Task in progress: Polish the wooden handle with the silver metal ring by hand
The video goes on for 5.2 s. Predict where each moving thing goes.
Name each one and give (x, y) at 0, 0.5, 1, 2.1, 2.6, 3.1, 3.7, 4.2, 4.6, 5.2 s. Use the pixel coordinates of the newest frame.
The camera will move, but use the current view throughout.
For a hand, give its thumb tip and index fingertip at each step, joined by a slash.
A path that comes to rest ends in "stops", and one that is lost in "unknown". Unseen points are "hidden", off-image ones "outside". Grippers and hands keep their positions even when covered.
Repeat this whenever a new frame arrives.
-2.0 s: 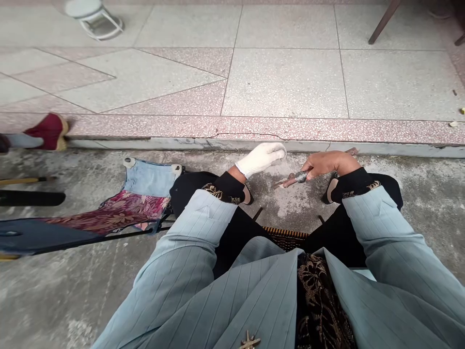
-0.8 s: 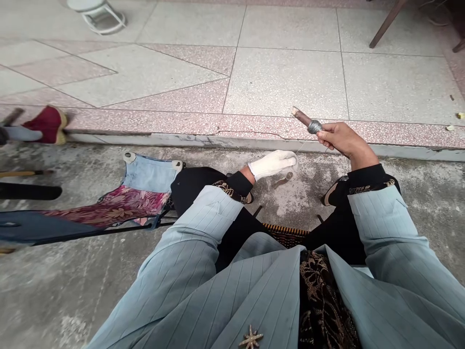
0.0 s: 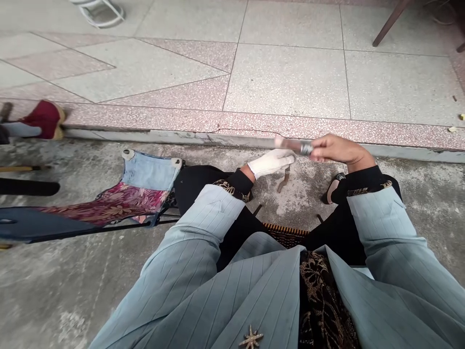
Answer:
wooden handle with silver metal ring: (305, 148) (301, 174) (316, 127) (313, 131) (312, 132) (310, 137) (312, 130) (302, 162) (321, 122) (304, 157)
thin brownish strip: (285, 179) (273, 184) hidden (282, 182) (280, 183) (279, 183) (278, 182) (280, 182) (274, 184) (279, 183)
left hand: (296, 159)/(294, 166) (293, 157)/(290, 161) (300, 165)/(295, 172) (299, 167)/(296, 173) (296, 157)/(294, 164) (300, 168)/(295, 173) (298, 162)/(295, 168) (296, 171)/(292, 176) (298, 160)/(296, 167) (300, 172)/(294, 178)
right hand: (310, 156)/(310, 160) (308, 174)/(311, 176) (313, 132)/(319, 140) (314, 139)/(320, 145) (313, 144)/(313, 148) (311, 144)/(316, 149) (312, 141)/(314, 147) (305, 167)/(313, 169) (319, 128)/(322, 138) (308, 160)/(316, 163)

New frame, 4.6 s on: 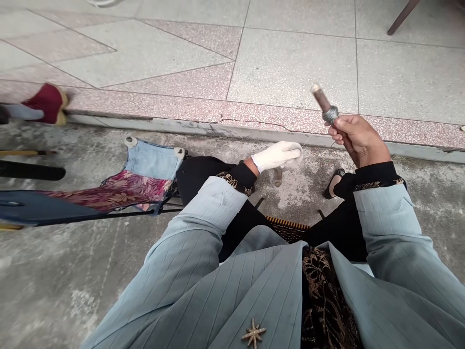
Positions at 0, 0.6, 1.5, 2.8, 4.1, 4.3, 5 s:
wooden handle with silver metal ring: (330, 114) (308, 151) (313, 134) (310, 158) (330, 112) (320, 115) (306, 139)
thin brownish strip: (278, 177) (283, 177) (288, 174) (278, 177) (280, 176) (288, 174) hidden
left hand: (304, 153)/(300, 160) (304, 166)/(298, 171) (306, 161)/(299, 167) (300, 149)/(297, 155) (303, 157)/(299, 163) (305, 160)/(299, 165) (294, 147)/(290, 153)
right hand: (328, 120)/(329, 131) (313, 155)/(320, 158) (316, 142)/(322, 147) (318, 161)/(316, 164) (329, 120)/(328, 130) (317, 120)/(323, 129) (312, 147)/(310, 151)

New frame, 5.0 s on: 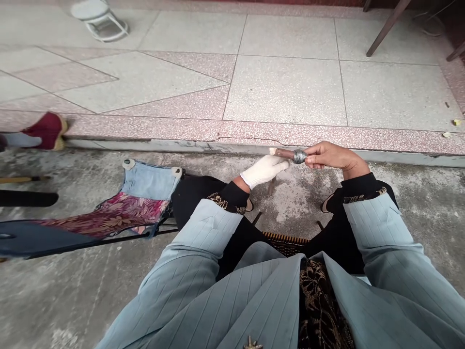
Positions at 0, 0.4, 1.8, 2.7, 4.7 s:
wooden handle with silver metal ring: (299, 156) (303, 147) (296, 189) hidden (295, 176)
left hand: (288, 164)/(285, 169) (296, 175)/(290, 181) (293, 175)/(291, 180) stops
right hand: (305, 163)/(304, 167) (306, 152)/(308, 157) (305, 187)/(304, 185) unknown

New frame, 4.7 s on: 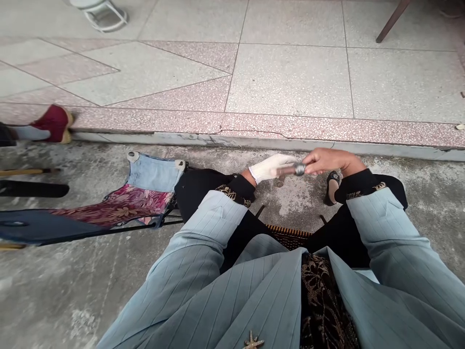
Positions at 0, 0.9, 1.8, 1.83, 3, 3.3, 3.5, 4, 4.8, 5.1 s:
wooden handle with silver metal ring: (299, 169) (296, 181) (303, 171) (302, 175) (296, 180) (310, 139) (309, 140) (306, 143) (311, 138) (303, 155)
left hand: (297, 167)/(296, 171) (289, 157)/(289, 161) (297, 172)/(293, 177) (296, 171)/(292, 177) (292, 163)/(290, 166) (299, 167)/(296, 173) (301, 172)/(297, 178) (299, 176)/(294, 180) (300, 167)/(297, 173) (299, 175)/(293, 180)
right hand: (305, 167)/(306, 168) (302, 183)/(311, 183) (304, 176)/(314, 175) (304, 180)/(314, 179) (304, 180)/(308, 178) (311, 144)/(316, 151) (307, 145)/(313, 151) (306, 147)/(315, 155) (313, 140)/(315, 149) (304, 160)/(313, 162)

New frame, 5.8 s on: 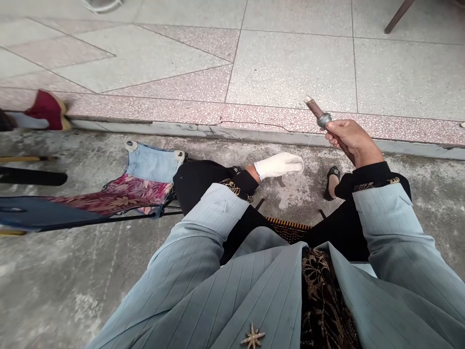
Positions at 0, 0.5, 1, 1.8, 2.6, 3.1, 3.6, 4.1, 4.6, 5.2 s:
wooden handle with silver metal ring: (324, 119) (305, 155) (308, 167) (306, 171) (309, 141) (305, 170) (312, 132) (308, 172) (316, 124) (307, 167)
left hand: (303, 168)/(299, 174) (297, 175)/(293, 179) (293, 153)/(290, 159) (298, 167)/(294, 171) (304, 166)/(301, 173) (297, 156)/(294, 161) (307, 165)/(303, 173) (298, 170)/(294, 170) (303, 164)/(302, 168) (295, 161)/(293, 161)
right hand: (324, 121)/(326, 134) (307, 161)/(315, 162) (314, 171)/(316, 174) (309, 175)/(319, 174) (310, 148)/(318, 152) (311, 173)/(318, 174) (311, 136)/(316, 143) (309, 177)/(321, 174) (315, 129)/(313, 140) (313, 172)/(319, 174)

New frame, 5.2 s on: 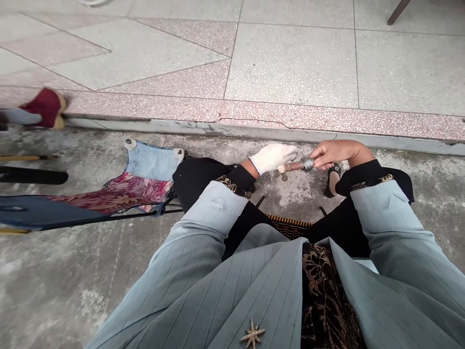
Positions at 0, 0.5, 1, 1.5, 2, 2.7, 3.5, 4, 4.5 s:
wooden handle with silver metal ring: (307, 164) (309, 133) (312, 151) (308, 132) (308, 138) (316, 134) (314, 122) (321, 137) (309, 147)
thin brownish strip: (284, 177) (281, 175) (277, 173) (274, 171) (270, 166) hidden hidden hidden hidden
right hand: (313, 169)/(319, 171) (307, 138)/(314, 142) (315, 159)/(319, 163) (307, 138)/(316, 144) (318, 145)/(330, 150) (315, 140)/(324, 143) (311, 127)/(320, 135) (323, 146)/(323, 151) (312, 151)/(320, 154)

